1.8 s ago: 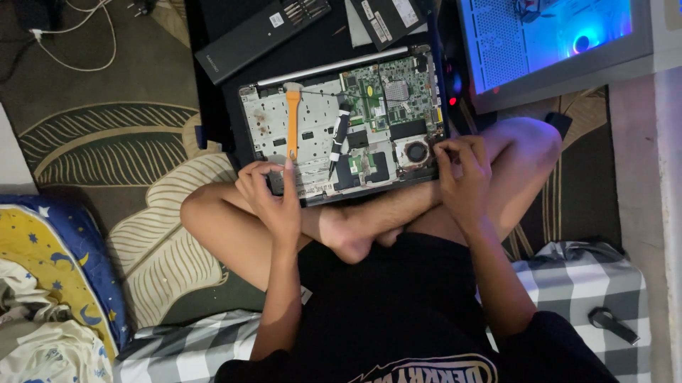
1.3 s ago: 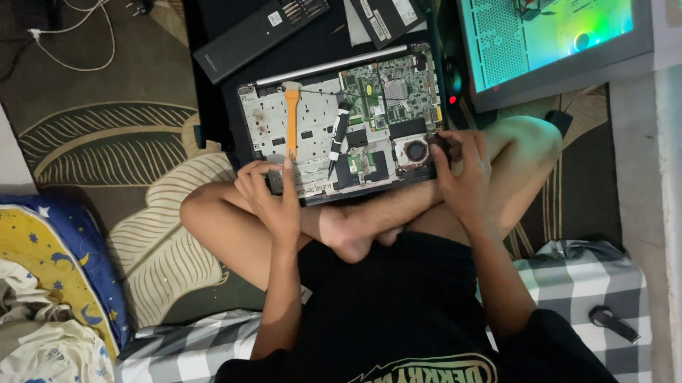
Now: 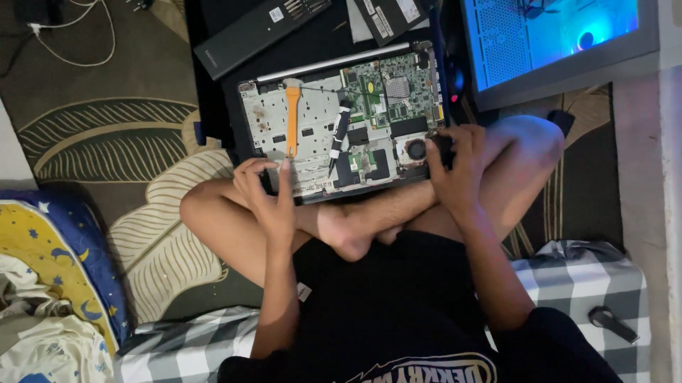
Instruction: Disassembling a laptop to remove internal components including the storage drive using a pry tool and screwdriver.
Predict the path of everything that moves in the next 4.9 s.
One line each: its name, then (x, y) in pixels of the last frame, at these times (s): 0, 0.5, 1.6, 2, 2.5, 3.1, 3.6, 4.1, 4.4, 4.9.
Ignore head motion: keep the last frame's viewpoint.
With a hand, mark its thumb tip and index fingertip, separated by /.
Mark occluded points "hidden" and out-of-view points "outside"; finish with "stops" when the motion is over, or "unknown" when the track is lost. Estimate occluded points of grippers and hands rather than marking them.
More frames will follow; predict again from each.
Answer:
orange-handled brush: (292, 117) (292, 117) (283, 129) (283, 124) (365, 122) (367, 156) (353, 155) (353, 152) (363, 141) (372, 128)
black L-shaped speaker with wire: (271, 181) (249, 192) (266, 202) (267, 202) (266, 197) (289, 181) (327, 157) (313, 150) (326, 169) (318, 167)
left hand: (285, 158)/(277, 169) (264, 173)/(255, 180) (284, 208)/(266, 187) (261, 205)/(272, 192) (265, 174)/(280, 178) (265, 160)/(326, 112) (271, 177)/(326, 112) (254, 169)/(326, 121) (281, 160)/(334, 125) (284, 175)/(321, 120)
right hand: (428, 143)/(443, 136) (423, 158)/(424, 161) (301, 117)/(268, 115) (288, 116)/(293, 111) (354, 118)/(355, 110) (372, 155)/(372, 151) (356, 156)/(351, 152) (357, 152)/(354, 150) (372, 138)/(362, 137) (377, 128)/(370, 132)

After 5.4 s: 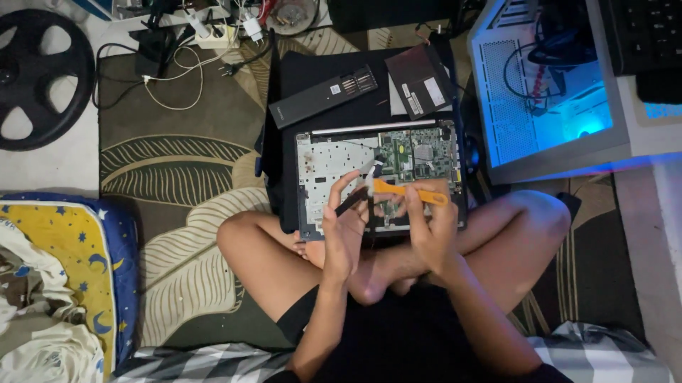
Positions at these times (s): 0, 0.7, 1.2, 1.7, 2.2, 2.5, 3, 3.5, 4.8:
orange-handled brush: (407, 193) (392, 214) (417, 223) (426, 227) (404, 246) (425, 247) (430, 216) (446, 199) (500, 223)
black L-shaped speaker with wire: (360, 195) (348, 182) (341, 180) (348, 189) (367, 175) (344, 164) (383, 163) (382, 173) hidden
left hand: (317, 208)/(356, 171) (297, 197)/(338, 164) (278, 201)/(331, 168) (279, 208)/(339, 184) (363, 202)/(377, 189) (357, 197)/(369, 185) (369, 198)/(386, 182) (369, 204)/(389, 186) (384, 8)/outside
right hand: (412, 194)/(405, 193) (395, 214)/(390, 213) (420, 208)/(410, 221) (386, 226)/(415, 229) (385, 213)/(405, 231) (394, 219)/(420, 235) (411, 214)/(414, 202) (425, 181)/(419, 186) (503, 211)/(499, 214)

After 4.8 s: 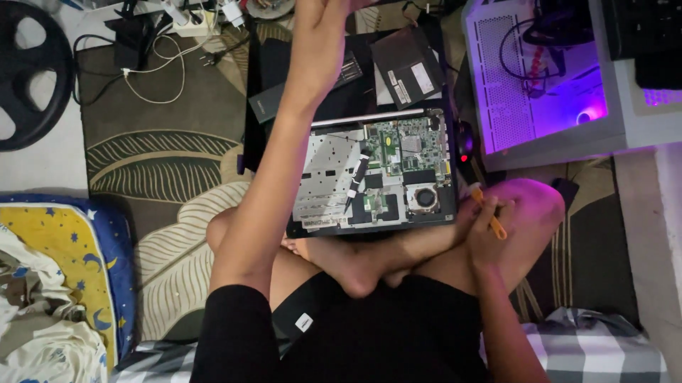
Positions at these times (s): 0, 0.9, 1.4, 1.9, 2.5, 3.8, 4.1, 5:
orange-handled brush: (489, 213) (482, 215) (479, 209) (485, 207) (404, 180) (391, 180) stops
black and white screwdriver: (356, 182) (356, 182) (356, 182) (356, 182) (347, 186) (484, 187) (477, 188) (466, 183)
black L-shaped speaker with wire: hidden (386, 43) (389, 71) stops
left hand: outside (375, 47)/(383, 57) (378, 79)/(378, 71) (417, 199)/(420, 193) (353, 195)/(339, 193) (312, 174)/(311, 164) (313, 174)/(309, 181) (315, 172)/(299, 202)
right hand: (493, 201)/(489, 203) (485, 202)/(480, 205) (474, 203)/(471, 200) (472, 200)/(467, 195) (367, 211)/(391, 157) (471, 186)/(522, 180) (467, 188)/(513, 178) (457, 193)/(491, 179)

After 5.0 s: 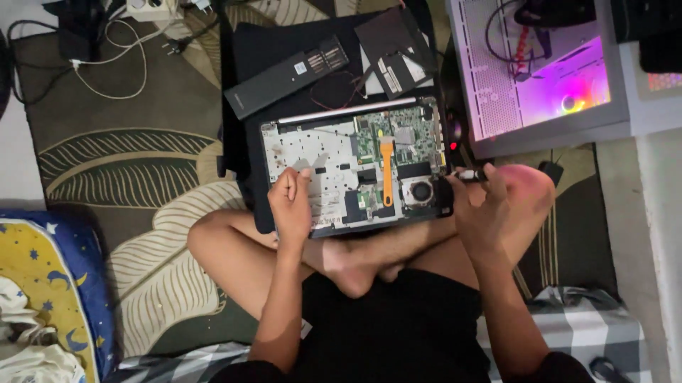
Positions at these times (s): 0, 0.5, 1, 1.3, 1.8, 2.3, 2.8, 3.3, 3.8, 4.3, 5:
black and white screwdriver: (467, 174) (466, 177) (471, 177) (477, 175) (475, 176) (474, 176) (474, 176) (472, 179) (508, 162) (451, 170) (429, 177)
left hand: (306, 168)/(291, 201) (308, 168)/(292, 201) (309, 168)/(293, 200) (308, 168)/(292, 202) (310, 168)/(292, 202) (311, 168)/(292, 203) (308, 168)/(293, 204) (310, 169)/(293, 205) (317, 169)/(314, 176) (388, 198)/(385, 187) (361, 188)/(362, 183)
right hand: (452, 182)/(490, 167) (436, 181)/(478, 165) (448, 179)/(496, 166) (450, 181)/(502, 163) (450, 181)/(498, 166) (446, 181)/(497, 164) (452, 178)/(504, 161) (447, 179)/(492, 166) (479, 170)/(552, 149) (436, 179)/(508, 148) (413, 182)/(479, 154)

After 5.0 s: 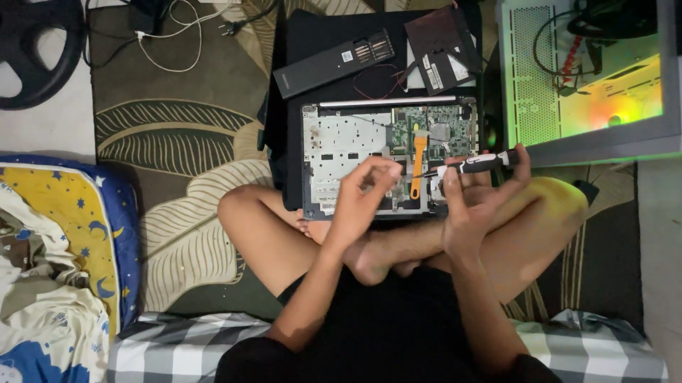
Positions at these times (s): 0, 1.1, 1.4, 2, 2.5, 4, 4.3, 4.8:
black and white screwdriver: (469, 166) (377, 182) (367, 165) stops
black angled speaker module: (475, 192) (475, 192) (475, 192) (480, 190) (479, 190) (386, 197) (359, 186) (345, 177)
left hand: (398, 170)/(400, 166) (334, 129)/(332, 129) (361, 159)/(359, 159) (365, 162)/(362, 158) (366, 158)/(363, 158) (378, 197)/(395, 187) (363, 187)/(370, 171) (356, 183)/(357, 173)
right hand: (451, 171)/(522, 149) (372, 195)/(384, 167) (383, 179)/(393, 150) (471, 195)/(489, 190) (477, 188)/(491, 187) (400, 211)/(415, 198) (429, 200)/(452, 201) (454, 183)/(464, 184)

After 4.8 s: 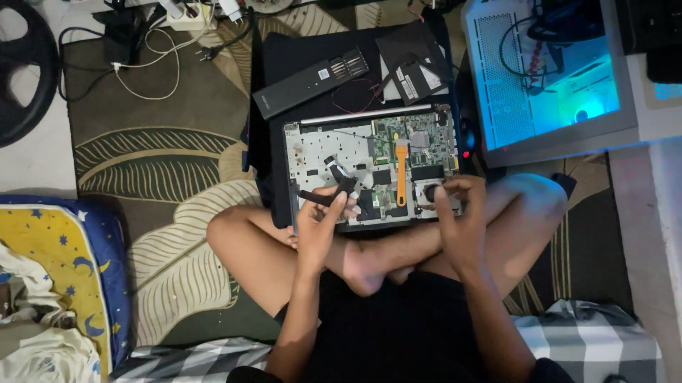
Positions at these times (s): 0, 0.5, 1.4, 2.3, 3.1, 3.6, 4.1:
orange-handled brush: (402, 172) (403, 168) (409, 201) (422, 184) (430, 180) (414, 202) (425, 192)
black angled speaker module: (330, 194) (330, 195) (373, 182) (375, 185) (378, 182) (374, 187) (372, 186)
left hand: (341, 198)/(341, 189) (340, 204)/(343, 190) (373, 210)/(372, 182) (371, 204)/(378, 176) (369, 200)/(377, 175) (364, 200)/(371, 178) (357, 195)/(369, 179)
right hand: (433, 190)/(443, 190) (395, 179)/(414, 183) (417, 202)/(410, 202) (432, 179)/(422, 179) (434, 181)/(423, 187) (446, 190)/(427, 195) (420, 192)/(413, 192)

